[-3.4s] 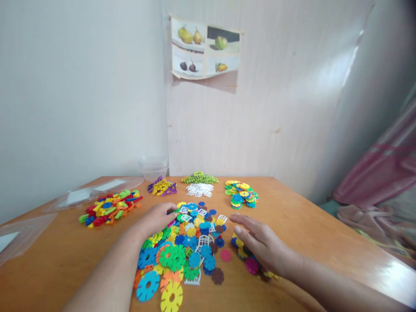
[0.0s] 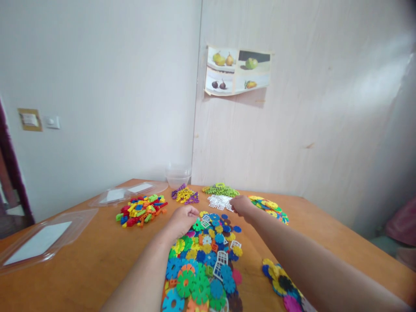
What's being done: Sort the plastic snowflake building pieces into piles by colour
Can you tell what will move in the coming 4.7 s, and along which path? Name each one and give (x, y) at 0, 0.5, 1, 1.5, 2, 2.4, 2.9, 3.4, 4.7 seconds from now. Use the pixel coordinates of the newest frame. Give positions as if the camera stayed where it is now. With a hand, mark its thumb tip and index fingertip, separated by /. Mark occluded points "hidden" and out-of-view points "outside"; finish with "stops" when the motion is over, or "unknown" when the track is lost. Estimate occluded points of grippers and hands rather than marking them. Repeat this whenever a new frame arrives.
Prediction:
green snowflake disc: (197, 224) (199, 221) (206, 224) (270, 210) (270, 214) hidden hidden hidden hidden
left hand: (196, 221)/(199, 216) (199, 217)/(200, 213) (209, 218)/(208, 213) (203, 211)/(201, 212) (199, 213)/(198, 213) (201, 219)/(202, 218) (203, 224)/(203, 224) stops

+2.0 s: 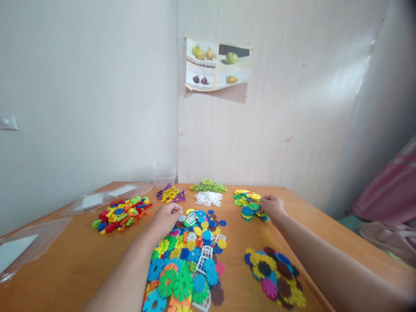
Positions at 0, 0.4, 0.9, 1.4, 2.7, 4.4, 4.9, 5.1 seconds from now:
blue snowflake disc: (200, 214) (200, 214) (199, 214) (201, 213) hidden (244, 220) stops
left hand: (184, 212)/(184, 212) (186, 218)/(188, 216) (189, 223)/(189, 222) (189, 223)/(188, 224) (188, 222)/(188, 223) stops
right hand: (260, 201)/(260, 202) (233, 204)/(232, 206) (202, 213)/(207, 218) (202, 210)/(204, 213) (261, 202)/(260, 203) (241, 211)/(244, 216) (234, 212)/(237, 216) (218, 215)/(219, 217)

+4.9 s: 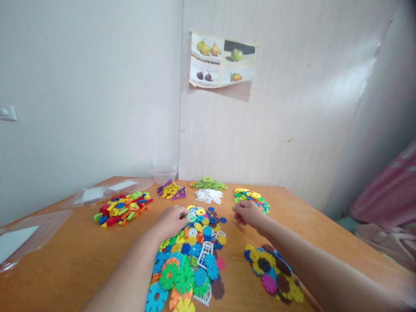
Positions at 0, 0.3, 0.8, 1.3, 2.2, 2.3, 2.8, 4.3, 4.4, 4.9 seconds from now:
white lattice window piece: (192, 216) (192, 216) (192, 216) (214, 201) hidden hidden hidden hidden hidden hidden
green snowflake disc: hidden hidden hidden (191, 220) (214, 210) (231, 203) (260, 208) (254, 208) stops
left hand: (187, 220)/(187, 219) (185, 220)/(186, 219) (189, 218)/(188, 219) (186, 217)/(187, 219) (194, 208)/(190, 212) (190, 205)/(188, 210) (185, 203)/(183, 209) (190, 226)/(196, 225) (189, 225)/(195, 225) (196, 231)/(203, 232)
right hand: (234, 210)/(237, 214) (218, 212)/(220, 214) (199, 217)/(198, 217) (211, 195)/(215, 194) (218, 209)/(219, 210) (233, 204)/(234, 206) (264, 204)/(263, 203) (222, 235)/(220, 236) (218, 240)/(214, 238) (204, 240)/(205, 240)

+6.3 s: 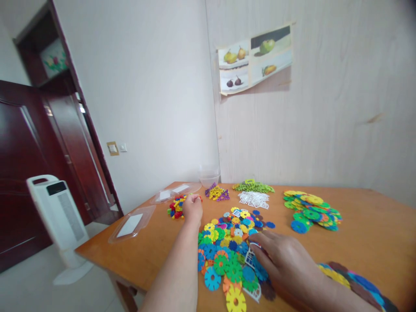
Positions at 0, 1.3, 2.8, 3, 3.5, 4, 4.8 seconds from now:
white arched window piece: (254, 248) (254, 248) (252, 246) (251, 243) (252, 230) (257, 200) hidden
white square window piece: (251, 259) (251, 259) (251, 259) (251, 259) (251, 259) (251, 259) (245, 242)
left hand: (198, 198)/(199, 195) (193, 202)/(193, 202) (219, 211)/(218, 215) (218, 208)/(219, 211) (213, 202)/(218, 203) (218, 205)/(221, 208) (219, 206)/(223, 210)
right hand: (253, 244)/(252, 249) (260, 237)/(259, 245) (255, 248)/(253, 247) (253, 246)/(252, 246) (253, 226)/(255, 227) (259, 199)/(261, 196) (254, 250)/(255, 237)

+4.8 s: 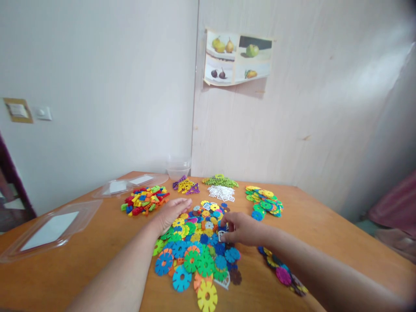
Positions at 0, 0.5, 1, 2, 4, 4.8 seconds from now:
white square window piece: (222, 236) (224, 215) hidden hidden hidden hidden
red stick building piece: hidden hidden hidden (220, 221) (137, 197) (140, 191)
left hand: (191, 201)/(193, 204) (191, 201)/(194, 205) (191, 201)/(193, 205) (191, 202)/(193, 206) (149, 195)/(148, 194) (153, 194)/(151, 194)
right hand: (222, 241)/(223, 229) (224, 212)/(226, 209) (230, 208)/(231, 205) (224, 228)/(221, 222) (214, 203)/(214, 207) (214, 205)/(213, 210)

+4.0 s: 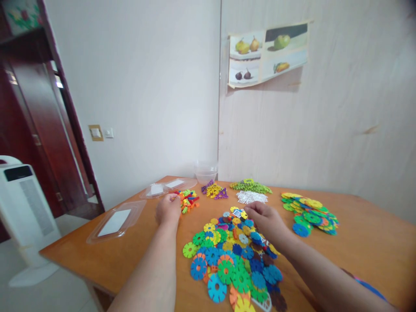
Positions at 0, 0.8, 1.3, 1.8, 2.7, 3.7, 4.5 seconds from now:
left hand: (182, 197)/(181, 196) (185, 197)/(184, 197) (218, 209)/(217, 213) (239, 223)/(234, 222) unknown
right hand: (246, 209)/(246, 214) (246, 211)/(245, 217) (236, 235)/(235, 232) (237, 225)/(238, 228) (237, 226)/(234, 223) (235, 232)/(231, 229) (234, 225)/(230, 219)

